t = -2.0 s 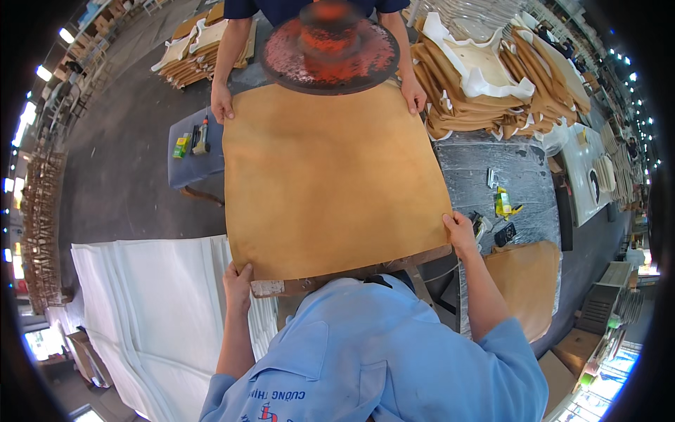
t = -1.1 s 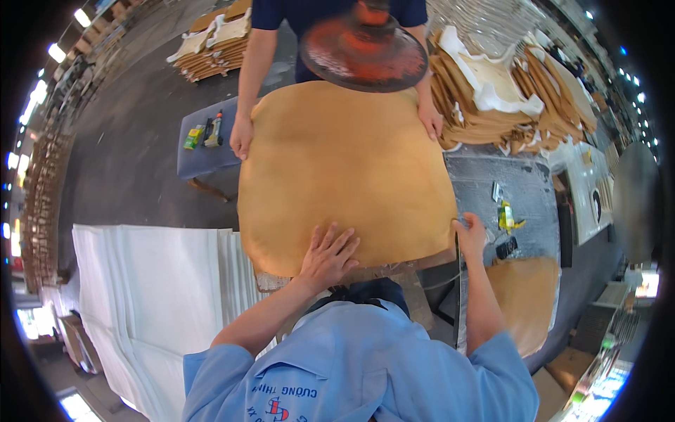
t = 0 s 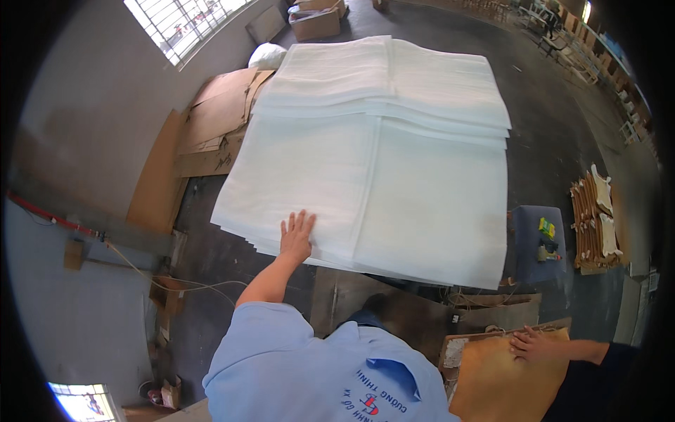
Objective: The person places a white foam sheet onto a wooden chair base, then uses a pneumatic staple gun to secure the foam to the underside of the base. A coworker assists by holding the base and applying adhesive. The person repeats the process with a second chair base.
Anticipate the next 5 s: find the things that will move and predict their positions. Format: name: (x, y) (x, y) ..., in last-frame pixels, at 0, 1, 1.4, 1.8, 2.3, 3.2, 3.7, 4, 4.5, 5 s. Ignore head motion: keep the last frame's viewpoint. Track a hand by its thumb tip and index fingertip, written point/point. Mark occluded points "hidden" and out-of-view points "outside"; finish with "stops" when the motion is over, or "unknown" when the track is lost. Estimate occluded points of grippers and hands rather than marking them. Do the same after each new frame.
wooden seat base with white foam: hidden hidden (299, 87) (390, 83) (576, 319) (537, 389) (532, 391) (530, 412) (504, 406) (500, 401)
left hand: (307, 240)/(315, 213) (290, 206)/(307, 182) (283, 75)/(285, 59) (313, 24)/(310, 7) (620, 151)/(621, 117) (432, 411)/(434, 411) (521, 351)/(523, 349) (540, 350)/(542, 347) (509, 352)/(507, 348) (496, 350)/(497, 343)
right hand: (453, 409)/(460, 407) (454, 410)/(464, 404) (447, 416)/(458, 409) (444, 416)/(448, 417) (541, 404)/(557, 371) outside outside outside outside outside

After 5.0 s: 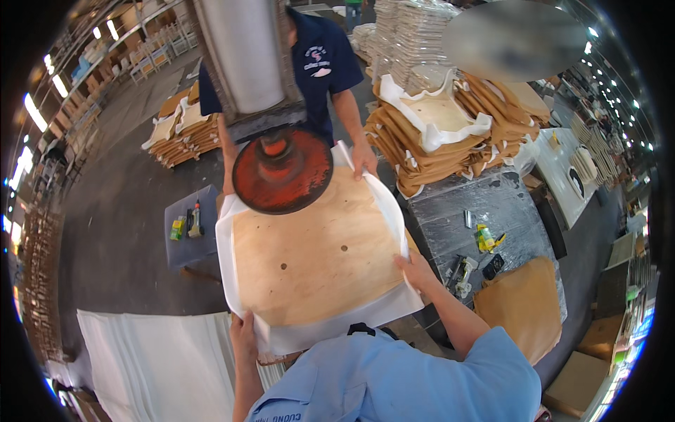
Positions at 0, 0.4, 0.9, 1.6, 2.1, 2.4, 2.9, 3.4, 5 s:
tan leather sheet: hidden hidden hidden hidden hidden hidden hidden (399, 227) (344, 320)
left hand: (250, 310)/(249, 303) (262, 309)/(260, 309) (262, 313)/(248, 314) (260, 312)/(250, 315) (261, 309)/(251, 314) (240, 306)/(244, 314) (236, 310)/(239, 308) (242, 303)/(252, 313) (303, 300)/(297, 281)
right hand: (395, 257)/(398, 251) (399, 259)/(399, 255) (398, 264)/(409, 248) (392, 269)/(405, 261) (396, 268)/(407, 257) (418, 241)/(417, 239) (411, 252)/(409, 258) (409, 249)/(416, 257) (347, 273)/(347, 259)

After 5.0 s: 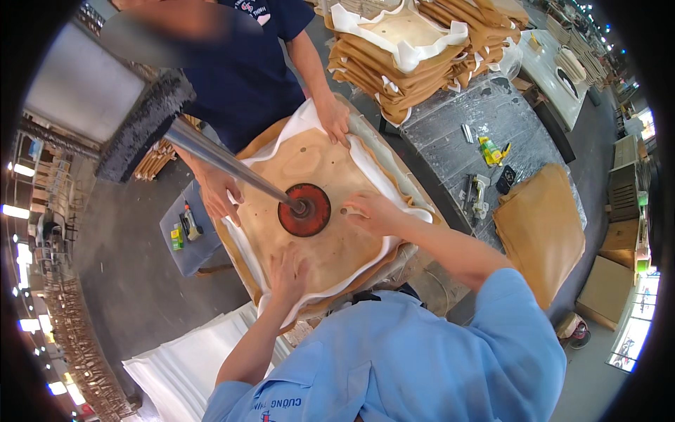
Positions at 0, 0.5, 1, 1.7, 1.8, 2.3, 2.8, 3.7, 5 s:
left hand: (316, 270)/(304, 252) (344, 284)/(333, 273) (337, 280)/(329, 277) (256, 294)/(255, 298) (258, 295)/(259, 299) (256, 298)/(260, 301) (255, 299)/(261, 300) (273, 311)/(273, 307) (327, 303)/(328, 295)
right hand: (352, 228)/(348, 213) (369, 258)/(370, 252) (369, 229)/(371, 225) (400, 185)/(410, 179) (402, 186)/(411, 179) (401, 189)/(411, 189) (404, 186)/(413, 184) (405, 196)/(412, 191) (370, 293)/(337, 281)

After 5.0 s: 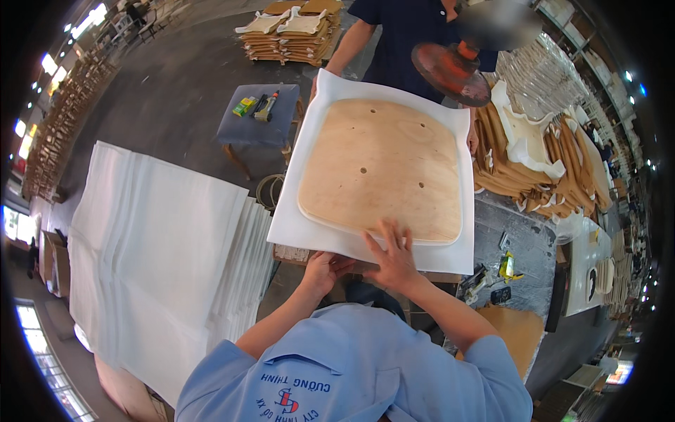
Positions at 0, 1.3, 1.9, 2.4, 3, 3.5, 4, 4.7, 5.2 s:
tan leather sheet: hidden (343, 249) (367, 251) (386, 256) (400, 256) (399, 256) (332, 252) (364, 261) hidden
left hand: (334, 246)/(338, 242) (362, 248)/(367, 253) (399, 247)/(404, 258) (410, 253)/(416, 259) (430, 258)/(431, 271) (424, 260)/(425, 273) (307, 231)/(316, 231) (385, 262)/(390, 264) (406, 258)/(411, 266)
right hand: (375, 267)/(369, 232) (385, 243)/(370, 210) (407, 239)/(392, 215) (416, 247)/(401, 216) (430, 238)/(411, 216) (428, 240)/(411, 218) (365, 246)/(348, 216) (396, 250)/(377, 214) (409, 254)/(399, 223)

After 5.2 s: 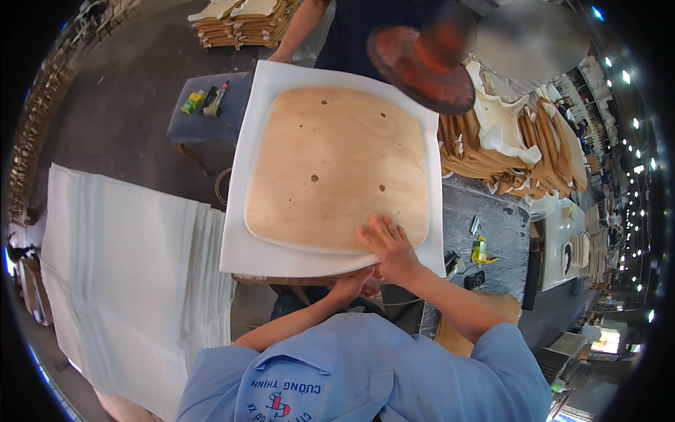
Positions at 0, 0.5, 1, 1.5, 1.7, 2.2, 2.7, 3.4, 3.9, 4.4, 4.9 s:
tan leather sheet: hidden hidden hidden hidden hidden hidden hidden (355, 270) (367, 257) (367, 257) (348, 260)
left hand: (370, 265)/(377, 270) (246, 210)/(242, 205) (258, 188)/(246, 179) (239, 180)/(231, 170) (230, 202)/(233, 196) (239, 199)/(242, 208) (237, 205)/(243, 210) (210, 177)/(206, 187) (308, 207)/(312, 174) (308, 201)/(313, 177) (390, 278)/(387, 285)
right hand: (373, 261)/(359, 231) (430, 216)/(446, 198) (415, 213)/(422, 201) (437, 209)/(434, 205) (428, 214)/(422, 216) (425, 230)/(421, 240) (427, 228)/(425, 234) (426, 217)/(427, 223) (370, 201)/(380, 179) (378, 197)/(387, 183) (423, 248)/(421, 251)

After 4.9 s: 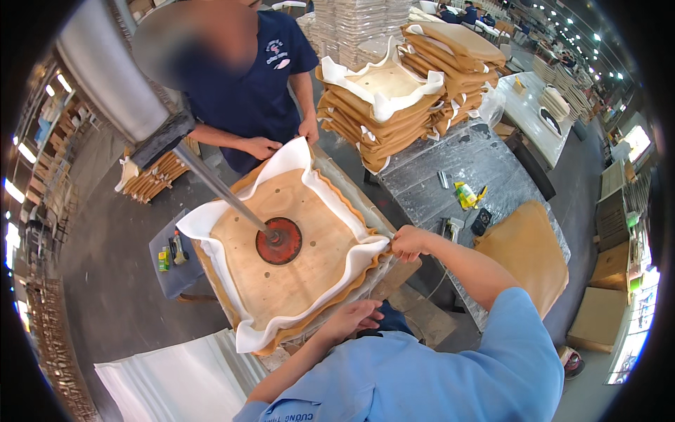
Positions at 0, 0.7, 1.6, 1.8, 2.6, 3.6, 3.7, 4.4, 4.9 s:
tan leather sheet: (322, 314) (335, 309) (321, 314) (318, 324) (271, 346) (330, 310) (331, 310) (343, 292) (363, 278)
left hand: (370, 301)/(379, 305) (368, 264)/(386, 267) (260, 363)/(259, 364) (256, 345)/(255, 342) (252, 338)/(262, 348) (305, 316)/(321, 325) (304, 316)/(319, 328) (288, 320)/(297, 327) (341, 303)/(334, 294)
right hand: (388, 252)/(393, 254) (379, 266)/(392, 277) (388, 244)/(396, 258) (365, 299)/(364, 307) (286, 326)/(291, 346) (347, 283)/(352, 301) (347, 282)/(355, 302) (383, 247)/(385, 264) (446, 239)/(455, 242)

